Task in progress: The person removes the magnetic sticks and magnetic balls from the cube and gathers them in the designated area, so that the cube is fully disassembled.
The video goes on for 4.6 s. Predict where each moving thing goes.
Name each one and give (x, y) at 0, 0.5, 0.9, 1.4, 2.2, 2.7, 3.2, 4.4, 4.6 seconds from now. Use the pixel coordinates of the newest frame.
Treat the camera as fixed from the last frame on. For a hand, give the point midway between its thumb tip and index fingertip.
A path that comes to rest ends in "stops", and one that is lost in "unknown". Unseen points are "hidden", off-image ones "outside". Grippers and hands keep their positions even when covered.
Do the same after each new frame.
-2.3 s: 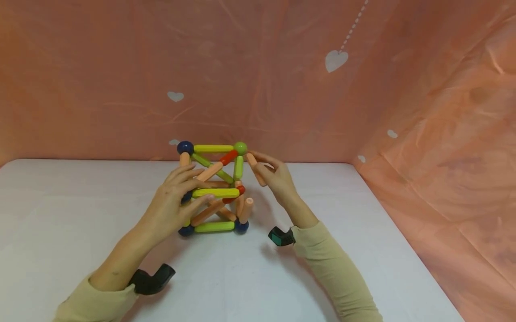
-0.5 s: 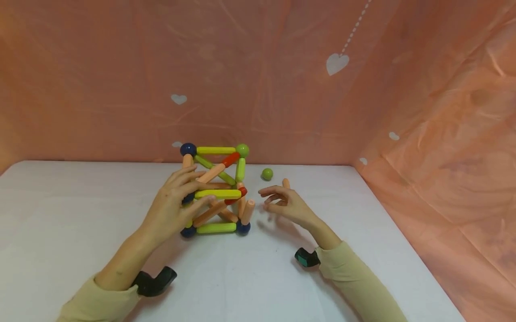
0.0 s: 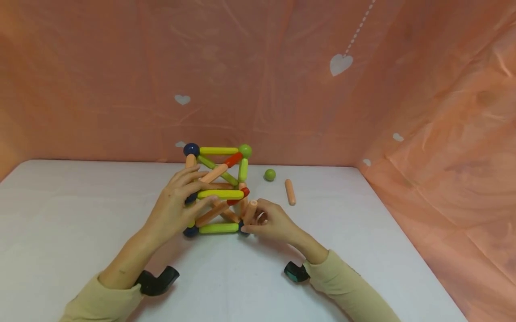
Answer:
long peach magnetic stick: (250, 213) (255, 211) (267, 199) (300, 186) (298, 188) (296, 190) (296, 190) (296, 190) hidden
long peach magnetic stick: (243, 206) (243, 206) (243, 206) (243, 206) (243, 206) (240, 209) (243, 207) (282, 192) (302, 185)
right hand: (243, 224) (244, 225) (260, 211) (296, 192) (280, 191) (240, 213) (240, 218) (270, 204) (290, 193)

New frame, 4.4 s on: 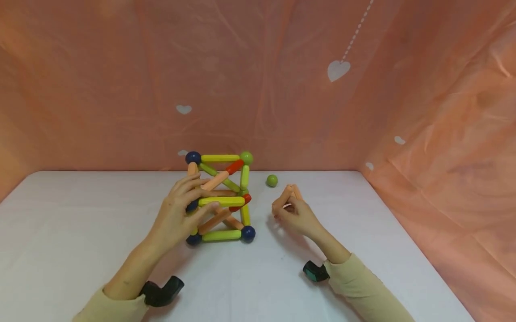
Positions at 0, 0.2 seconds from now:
long peach magnetic stick: (283, 199) (303, 191)
right hand: (273, 210) (292, 198)

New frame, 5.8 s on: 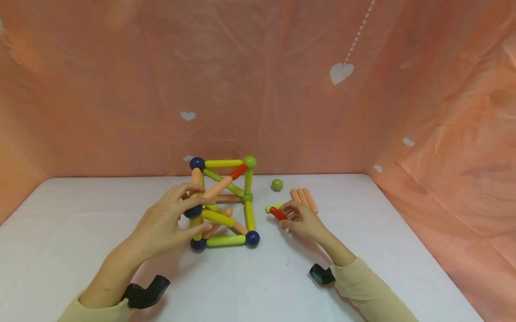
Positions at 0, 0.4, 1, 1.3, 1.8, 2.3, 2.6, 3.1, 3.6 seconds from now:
long yellow magnetic stick: (218, 217) (218, 217) (219, 210) (224, 207) (232, 212) (295, 194) (313, 192) (317, 201) (310, 191)
left hand: (208, 216) (203, 215) (205, 212) (204, 207) (198, 208) stops
right hand: (277, 217) (279, 214) (233, 212) (229, 208) (238, 212) (297, 196) (315, 195) (321, 201) (301, 197)

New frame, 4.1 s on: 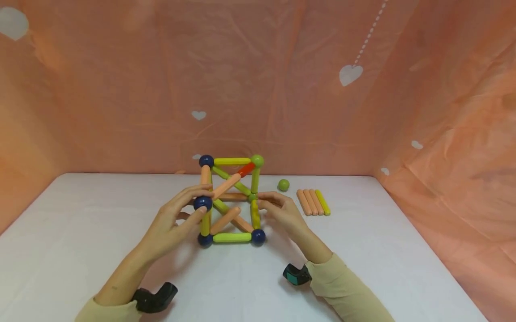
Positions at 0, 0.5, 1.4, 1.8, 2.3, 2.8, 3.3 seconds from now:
long peach magnetic stick: (225, 220) (226, 223) (255, 222) (290, 205) (321, 193) (328, 198) hidden
right hand: (254, 200) (228, 217) (251, 222) (288, 204) (318, 190) (326, 197) (319, 190)

